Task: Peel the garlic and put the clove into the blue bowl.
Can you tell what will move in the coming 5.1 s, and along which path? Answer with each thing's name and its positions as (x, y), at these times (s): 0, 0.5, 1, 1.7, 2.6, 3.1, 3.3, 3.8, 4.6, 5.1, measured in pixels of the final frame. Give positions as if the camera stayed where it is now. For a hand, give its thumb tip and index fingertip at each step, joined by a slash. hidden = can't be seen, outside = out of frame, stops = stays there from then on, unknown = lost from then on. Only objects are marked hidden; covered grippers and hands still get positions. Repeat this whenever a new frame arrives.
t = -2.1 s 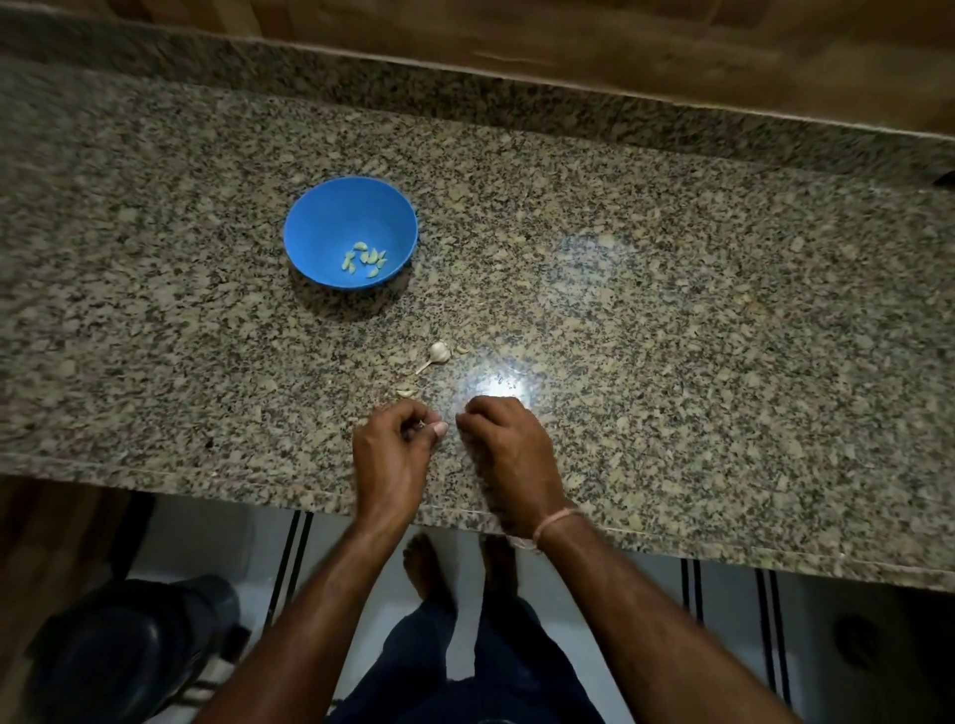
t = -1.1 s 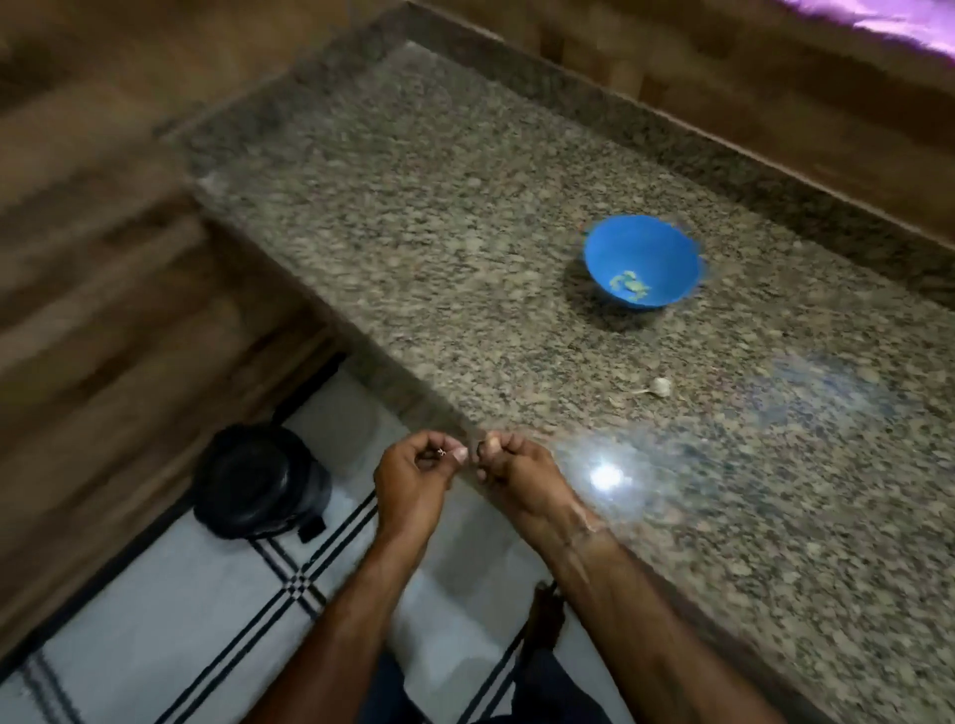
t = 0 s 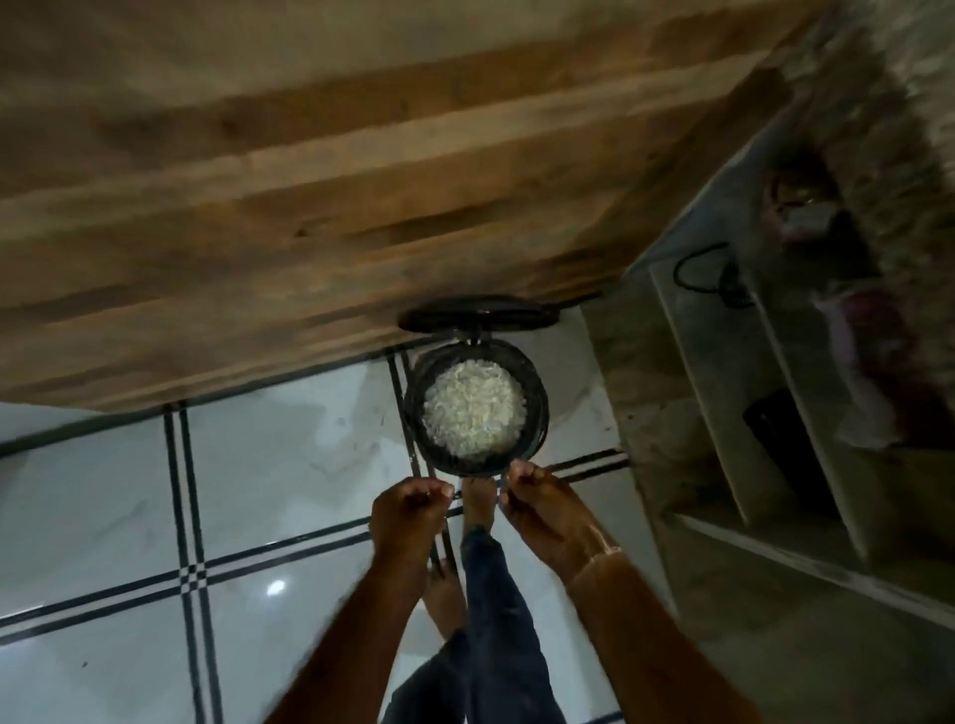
left hand: (454, 487)/(452, 491) (469, 427)/(462, 425) (504, 412)/(509, 409) outside outside outside outside outside outside outside
right hand: (506, 487)/(505, 480) (496, 427)/(485, 421) (503, 409)/(492, 403) outside outside outside outside outside outside outside

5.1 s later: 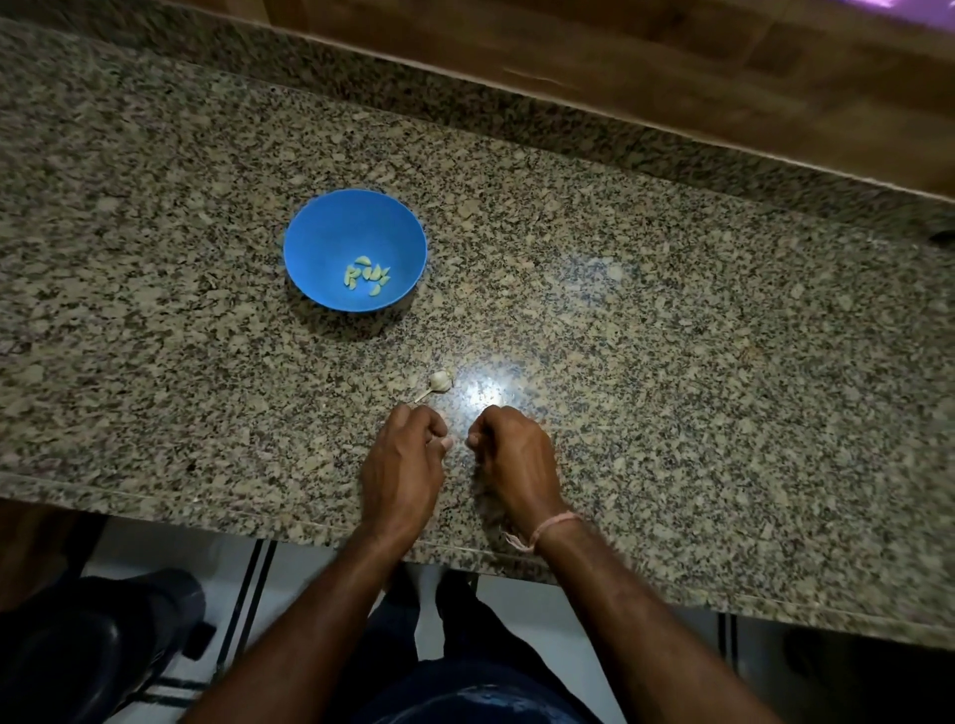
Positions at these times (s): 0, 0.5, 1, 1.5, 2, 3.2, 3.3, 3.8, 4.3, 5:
small garlic clove: hidden hidden hidden (473, 430) (495, 434) (518, 434) (517, 435) (510, 452) stops
left hand: (444, 438)/(440, 434) (445, 439)/(441, 434) (442, 441)/(439, 434) (473, 434)/(469, 431) (491, 435)/(492, 431) (518, 435)/(519, 428) (512, 431)/(510, 430) (504, 445)/(510, 457) (507, 449)/(516, 466) (505, 448)/(499, 459)
right hand: (483, 436)/(477, 446) (488, 445)/(479, 449) (497, 446)/(480, 448) (478, 438)/(473, 435) (500, 438)/(496, 433) (515, 441)/(506, 432) (517, 441)/(508, 434) (518, 443)/(519, 453) (520, 452)/(522, 460) (512, 458)/(507, 469)

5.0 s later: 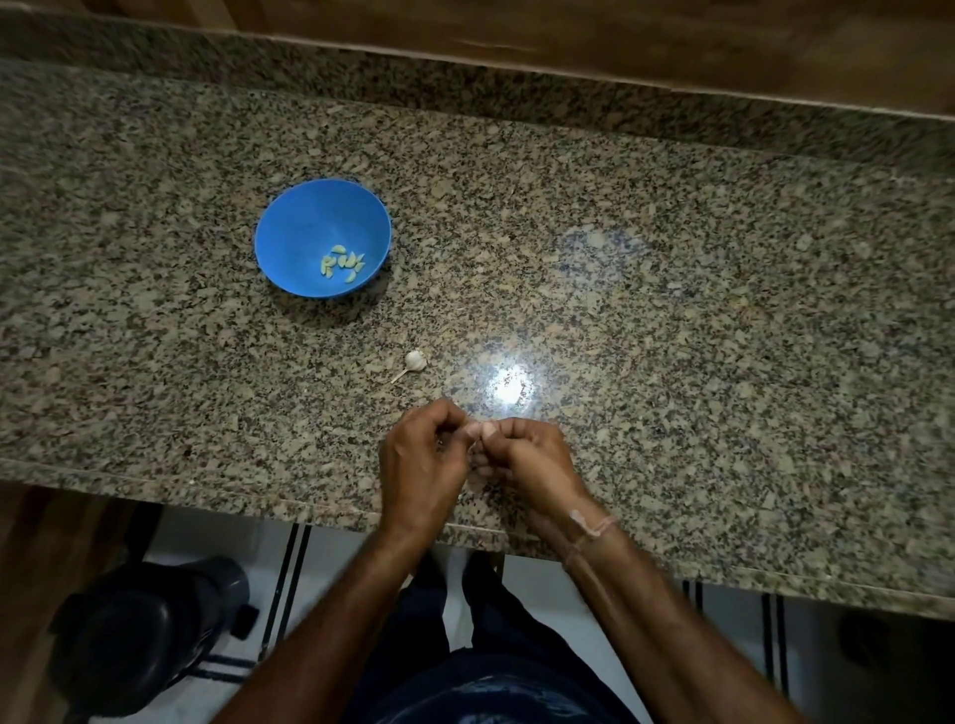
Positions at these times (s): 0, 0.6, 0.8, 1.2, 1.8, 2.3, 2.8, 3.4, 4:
small garlic clove: (480, 431) (482, 433) (479, 437) (482, 433) (477, 426) (461, 424) (468, 426) (472, 421) (479, 424)
left hand: (470, 421)/(464, 431) (479, 431)/(482, 435) (470, 424)/(470, 429) (474, 426)/(472, 432) (470, 419)/(471, 426) (453, 416)/(457, 420) (465, 421)/(467, 418) (465, 416)/(471, 426) (452, 410)/(457, 427)
right hand: (480, 431)/(475, 442) (487, 425)/(483, 439) (483, 430)/(478, 445) (489, 426)/(487, 441) (487, 417)/(485, 427) (469, 423)/(465, 414) (480, 423)/(474, 419) (478, 426)/(473, 417) (484, 430)/(482, 414)

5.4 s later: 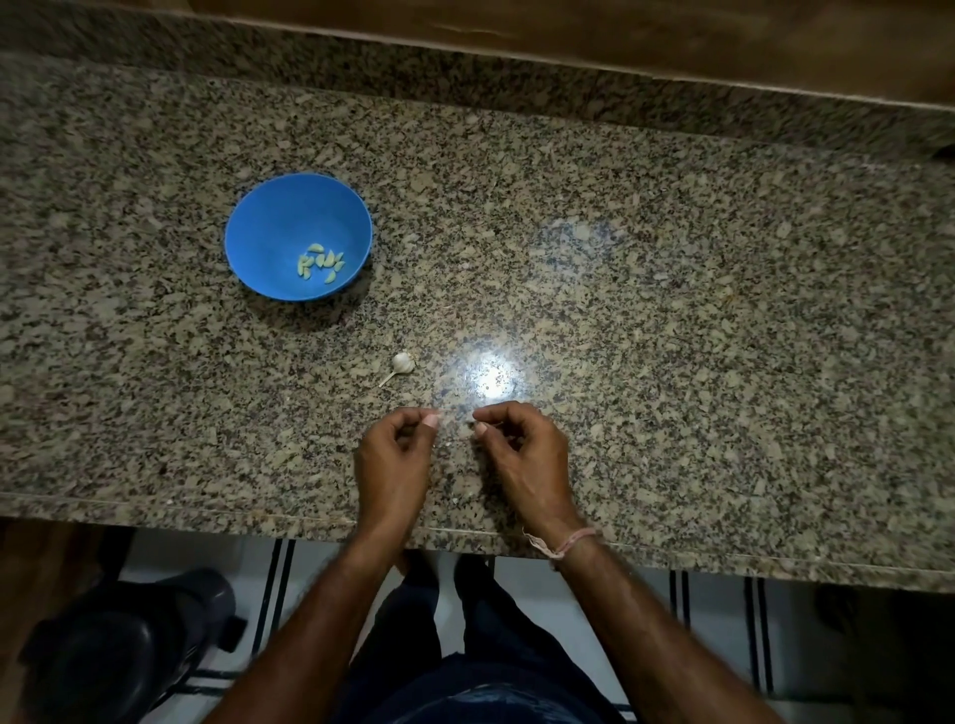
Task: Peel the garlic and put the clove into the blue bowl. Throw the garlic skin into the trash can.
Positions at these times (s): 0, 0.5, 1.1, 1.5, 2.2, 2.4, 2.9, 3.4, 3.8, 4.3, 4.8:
garlic skin scraps: hidden hidden (442, 391) (404, 423) (406, 439) (390, 460) outside hidden hidden hidden hidden
left hand: (429, 416)/(433, 412) (456, 407)/(446, 374) (429, 381)/(437, 381) (396, 420)/(398, 422) (407, 438)/(407, 442) (387, 461)/(387, 467) (54, 720)/outside outside outside (92, 697)/(83, 701) (26, 701)/(68, 673)
right hand: (483, 426)/(481, 415) (515, 442)/(508, 414) (506, 448)/(504, 416) (480, 422)/(473, 388) (453, 435)/(450, 435) (425, 469)/(415, 481) (94, 701)/(54, 723) outside outside (97, 678)/(100, 675) (33, 688)/(48, 681)

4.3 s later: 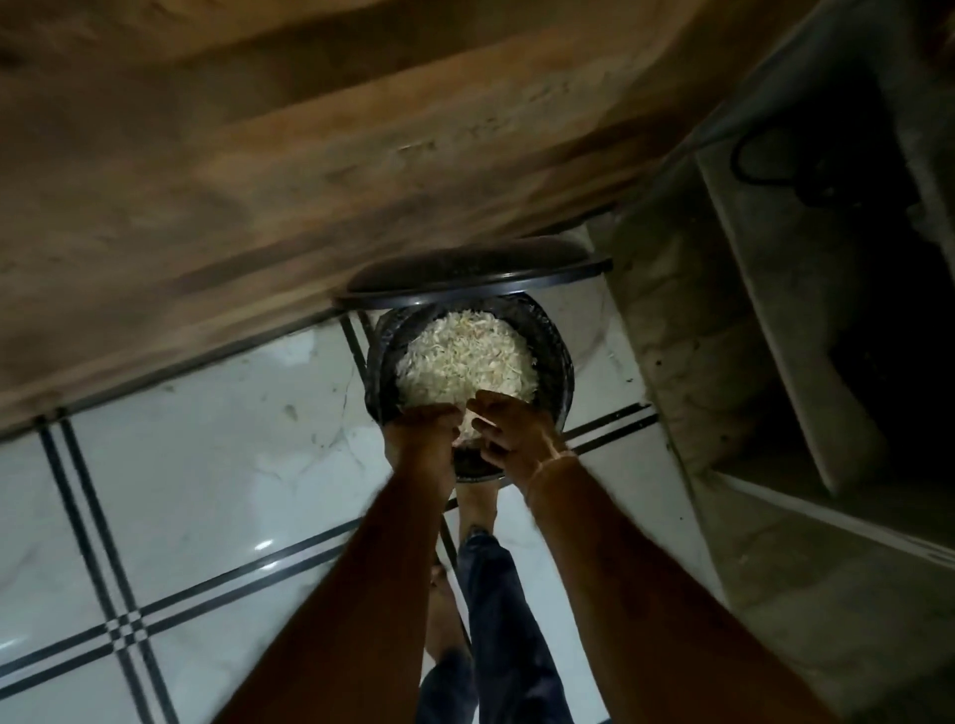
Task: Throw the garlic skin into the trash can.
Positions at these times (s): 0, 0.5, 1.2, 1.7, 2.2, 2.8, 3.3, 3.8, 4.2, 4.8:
left hand: (464, 421)/(459, 416) (471, 367)/(486, 374) unknown
right hand: (486, 410)/(474, 401) (486, 362)/(466, 355) unknown

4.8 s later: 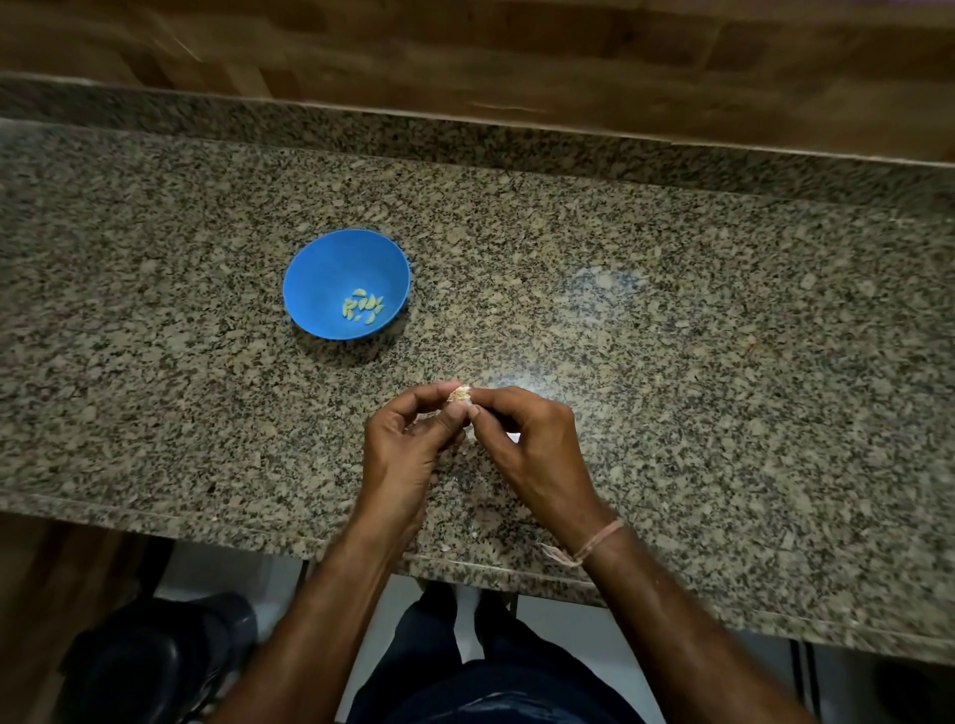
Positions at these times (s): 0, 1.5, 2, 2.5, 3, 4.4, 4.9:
garlic bulb with stem: (460, 397) (480, 400) (470, 414) (465, 423) (456, 428) (433, 414) (435, 419)
left hand: (463, 410)/(458, 389) (489, 410)/(480, 388) (480, 422)/(469, 404) (475, 434)/(464, 418) (465, 437)/(456, 423) (435, 424)/(431, 413) (438, 429)/(435, 418)
right hand: (471, 406)/(466, 387) (489, 408)/(496, 397) (479, 422)/(488, 414) (469, 434)/(477, 424) (464, 437)/(468, 430) (436, 422)/(439, 415) (439, 428)/(444, 419)

